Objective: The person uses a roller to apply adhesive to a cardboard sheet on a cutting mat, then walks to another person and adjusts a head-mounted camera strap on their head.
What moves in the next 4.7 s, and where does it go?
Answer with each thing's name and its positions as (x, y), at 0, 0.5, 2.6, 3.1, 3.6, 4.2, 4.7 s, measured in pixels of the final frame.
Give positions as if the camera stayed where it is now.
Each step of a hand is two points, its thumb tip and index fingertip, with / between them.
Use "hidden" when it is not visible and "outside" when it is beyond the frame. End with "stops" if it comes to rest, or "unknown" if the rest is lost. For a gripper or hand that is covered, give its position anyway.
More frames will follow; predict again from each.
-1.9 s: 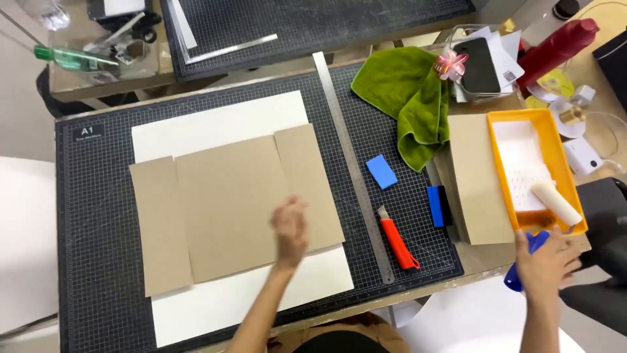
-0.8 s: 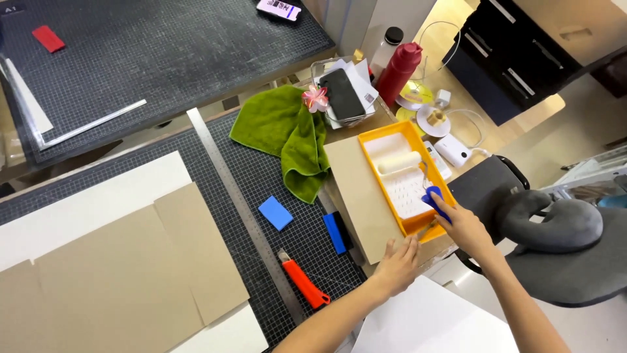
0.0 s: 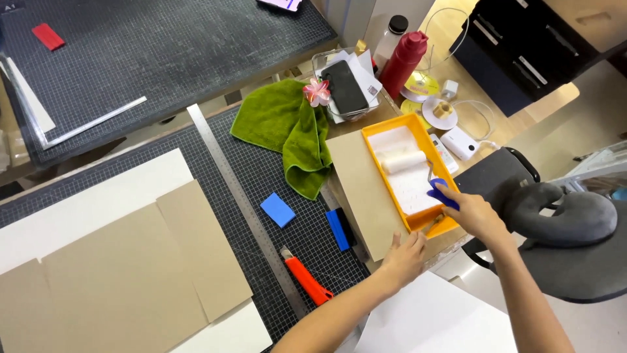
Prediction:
white paint roller with blue handle: (404, 162) (426, 195) (425, 171) (404, 188) (374, 212) (118, 325) (114, 290)
left hand: (424, 266)/(425, 245) (426, 267)/(425, 241) (435, 250)/(432, 243) (425, 257)/(440, 239) (232, 332)/(224, 307) (231, 332)/(230, 305) (199, 320)/(174, 310)
right hand: (443, 210)/(434, 185) (490, 238)/(465, 210) (470, 208)/(461, 180) unknown

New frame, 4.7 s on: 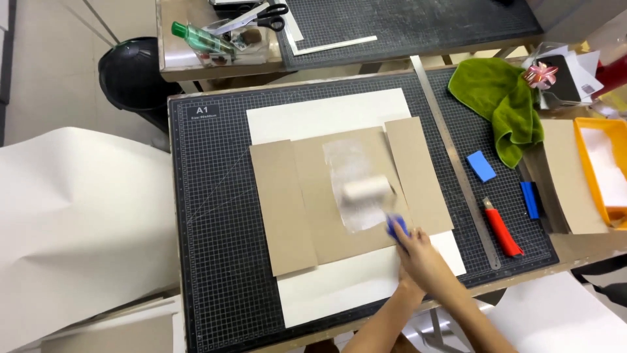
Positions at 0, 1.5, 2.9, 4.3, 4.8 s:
white paint roller with blue handle: (366, 188) (403, 119) (436, 191) (413, 124) (398, 130)
left hand: (420, 238)/(395, 223) (441, 268)/(426, 233) (405, 177)/(408, 175) (419, 251)/(421, 229) (412, 262)/(421, 230)
right hand: (391, 243)/(385, 215) (430, 160)/(424, 142) (460, 259)/(453, 234) (430, 171)/(422, 150) (416, 178)/(409, 156)

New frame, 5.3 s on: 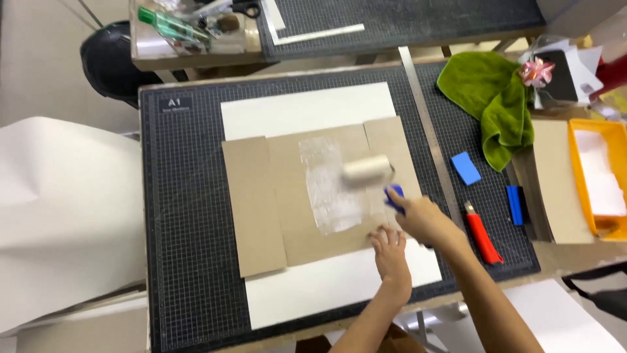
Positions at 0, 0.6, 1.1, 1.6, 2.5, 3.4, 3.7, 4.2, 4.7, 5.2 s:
white paint roller with blue handle: (366, 170) (351, 137) (373, 215) (380, 242) (341, 149) (294, 136) (296, 145) (300, 191) (276, 166) (263, 139)
left hand: (395, 256)/(398, 231) (394, 256)/(401, 235) (300, 249)/(290, 218) (302, 250)/(285, 220) (298, 253)/(283, 225) (292, 258)/(278, 226) (289, 263)/(280, 226) (291, 265)/(276, 226) (290, 264)/(274, 231) (289, 263)/(275, 234)
right hand: (401, 211)/(389, 188) (374, 190)/(369, 163) (398, 290)/(397, 256) (405, 328)/(403, 293) (366, 199)/(358, 174) (317, 189)/(312, 165) (319, 195)/(315, 170) (323, 255)/(317, 223) (299, 222)/(291, 193) (284, 193)/(279, 168)

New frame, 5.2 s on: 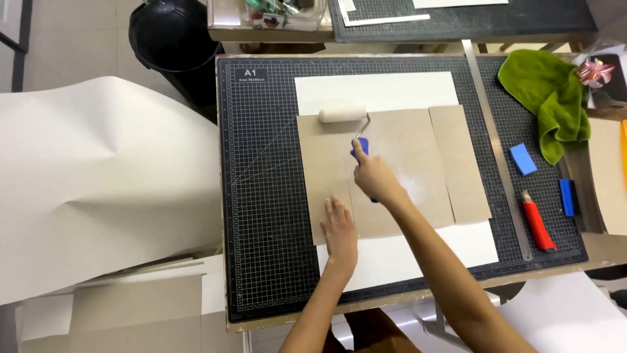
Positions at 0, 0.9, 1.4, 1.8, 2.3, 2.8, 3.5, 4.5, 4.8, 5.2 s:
white paint roller with blue handle: (343, 114) (332, 161) (322, 138) (317, 122) (321, 140) (332, 192) (338, 205) (341, 227) (342, 239) (340, 226)
left hand: (355, 237)/(342, 209) (352, 233)/(345, 212) (348, 233)/(344, 212) (346, 231)/(344, 210) (347, 229)/(343, 211) (305, 207)/(304, 196) (340, 159)/(349, 158) (334, 160)/(346, 158) stops
right hand: (359, 168)/(354, 144) (358, 223)/(347, 192) (343, 192)/(335, 164) (337, 168)/(331, 144) (343, 195)/(337, 168) (352, 270)/(348, 234) (353, 292)/(350, 251) (357, 316)/(356, 279) (361, 328)/(358, 290) (356, 312)/(355, 274)

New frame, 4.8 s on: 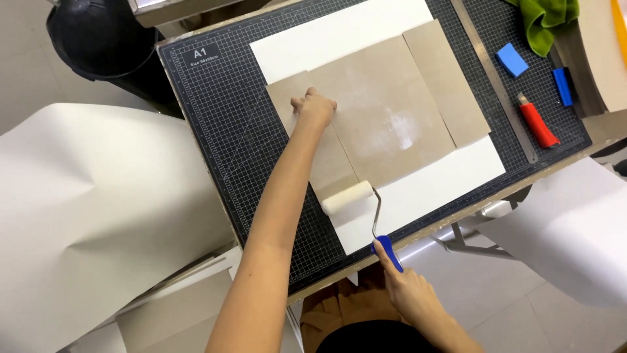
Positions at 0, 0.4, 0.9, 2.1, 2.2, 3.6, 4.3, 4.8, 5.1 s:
white paint roller with blue handle: (348, 198) (342, 187) (349, 199) (286, 73) (293, 91) (362, 210) (432, 145) (434, 141) (429, 147)
left hand: (315, 120)/(329, 113) (319, 116)/(325, 114) (315, 123)/(325, 118) (358, 219)/(366, 194) (359, 219)/(365, 194) (336, 138)/(346, 133) (338, 140)/(343, 135) (331, 138)/(352, 135) (330, 138)/(349, 133)
right hand: (389, 275)/(377, 242) (380, 262)/(370, 228) (384, 281)/(377, 246) (320, 129)/(306, 102) (334, 147)/(316, 119) (441, 268)/(415, 237) (513, 119)/(486, 124) (509, 123)/(477, 121) (502, 132)/(474, 132)

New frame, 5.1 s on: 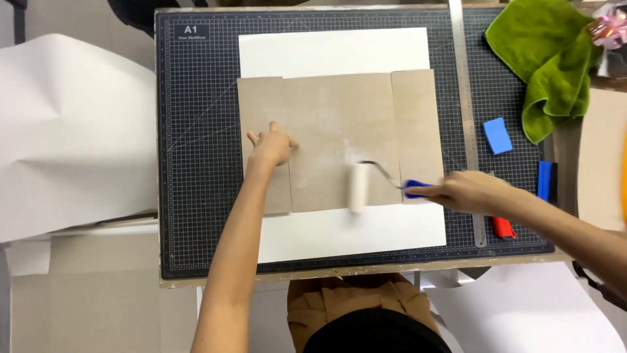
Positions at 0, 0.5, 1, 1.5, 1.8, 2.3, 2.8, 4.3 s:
white paint roller with blue handle: (359, 187) (376, 179) (368, 148) (366, 102) (364, 99) (354, 188) (319, 108) (284, 102)
left hand: (271, 144)/(300, 147) (285, 163)/(292, 147) (287, 160)/(294, 146) (286, 158)/(293, 146) (285, 158)/(295, 147) (287, 154)/(293, 151) (285, 155)/(289, 150) (278, 154)/(290, 146)
right hand: (428, 199)/(406, 190) (398, 239)/(401, 215) (396, 207)/(396, 187) (390, 147)/(394, 135) (377, 160)/(379, 136) (377, 251)/(379, 227) (337, 163)/(341, 144) (294, 158)/(299, 139)

